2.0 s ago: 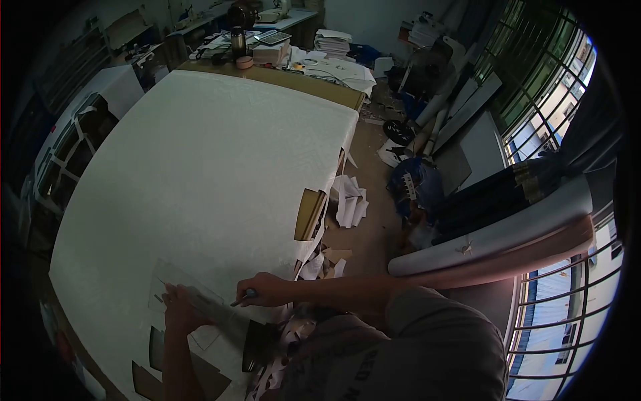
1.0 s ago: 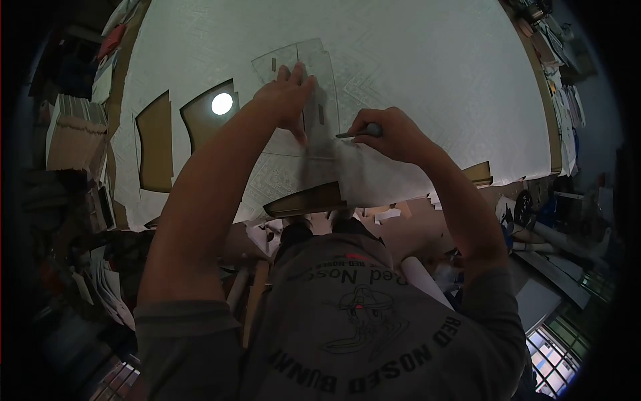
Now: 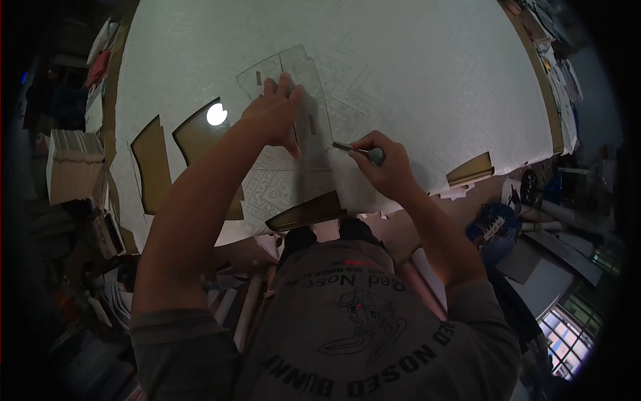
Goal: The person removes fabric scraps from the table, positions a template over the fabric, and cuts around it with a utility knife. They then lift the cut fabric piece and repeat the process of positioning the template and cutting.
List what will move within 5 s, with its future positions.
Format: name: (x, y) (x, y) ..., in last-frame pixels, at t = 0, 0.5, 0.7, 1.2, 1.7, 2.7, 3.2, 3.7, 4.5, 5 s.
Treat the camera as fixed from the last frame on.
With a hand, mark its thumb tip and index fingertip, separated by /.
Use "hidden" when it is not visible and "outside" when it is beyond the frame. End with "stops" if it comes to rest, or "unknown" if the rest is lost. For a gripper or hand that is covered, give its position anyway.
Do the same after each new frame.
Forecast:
gray utility knife: (361, 151) (344, 153) (343, 157) (322, 63) (324, 41) (311, 48) (318, 36) (247, 52) (378, 74) (267, 197)
left hand: (290, 155)/(297, 86) (292, 156)/(295, 83) (295, 156)/(296, 84) (295, 154)/(297, 84) (293, 153)/(298, 84) (293, 155)/(295, 85) (293, 153)/(295, 85) (292, 150)/(295, 85) (292, 150)/(299, 85) (270, 155)/(306, 98)
right hand: (353, 154)/(357, 147) (336, 150)/(345, 147) (335, 154)/(345, 151) (314, 63)/(323, 61) (325, 47)/(324, 42) (305, 49)/(312, 46) (314, 39)/(317, 34) (251, 58)/(245, 55) (371, 72)/(373, 66) (260, 197)/(268, 187)

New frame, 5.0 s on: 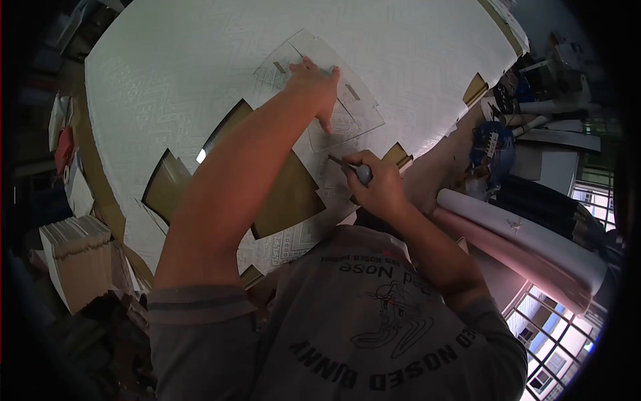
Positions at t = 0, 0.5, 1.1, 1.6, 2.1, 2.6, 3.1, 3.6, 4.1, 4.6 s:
clear plastic template: (322, 88) (322, 88) (322, 88) (322, 88) (322, 88) (322, 88) (322, 88) (329, 92) (403, 62) (413, 64)
gray utility knife: (352, 167) (330, 162) (319, 164) (313, 140) (310, 119) (283, 81) (308, 168) (402, 150) (443, 65) (449, 67)
cut white fabric piece: hidden hidden hidden hidden hidden hidden hidden (321, 101) (361, 91) (328, 110)
left hand: (324, 134)/(334, 72) (318, 130)/(332, 67) (321, 131)/(334, 67) (318, 128)/(337, 69) (307, 104)/(311, 61) (286, 76)/(284, 66) (296, 92)/(289, 66) (340, 133)/(318, 97) (392, 102)/(370, 80) (328, 102)/(299, 113)
right hand: (344, 171)/(347, 158) (322, 164)/(327, 155) (312, 161)/(319, 158) (306, 139)/(314, 134) (305, 120)/(311, 113) (279, 87)/(279, 77) (305, 175)/(297, 160) (394, 168)/(397, 151) (436, 93)/(440, 76) (445, 88)/(446, 73)

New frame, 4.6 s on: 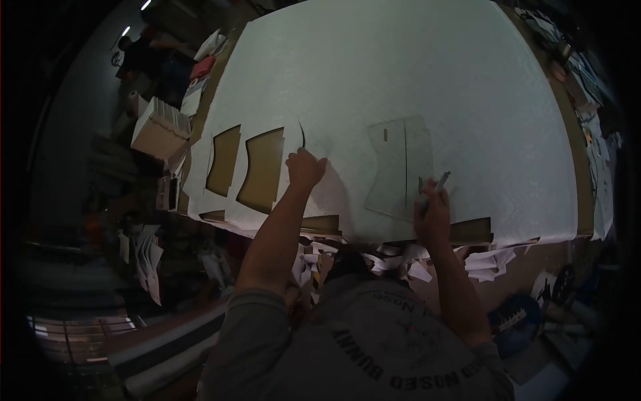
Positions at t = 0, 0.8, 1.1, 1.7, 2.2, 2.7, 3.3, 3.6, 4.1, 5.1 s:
cut white fabric piece: (322, 165) (201, 151) hidden hidden hidden hidden hidden hidden hidden hidden
left hand: (324, 161)/(302, 155) (222, 154)/(212, 142) (331, 171)/(327, 146) (378, 172)/(378, 144) (378, 178)/(376, 145) (378, 179)/(376, 146) unknown
right hand: (419, 205)/(425, 191) (431, 197)/(437, 188) (434, 198)/(437, 189) (420, 221)/(429, 204) (417, 221)/(427, 204) stops

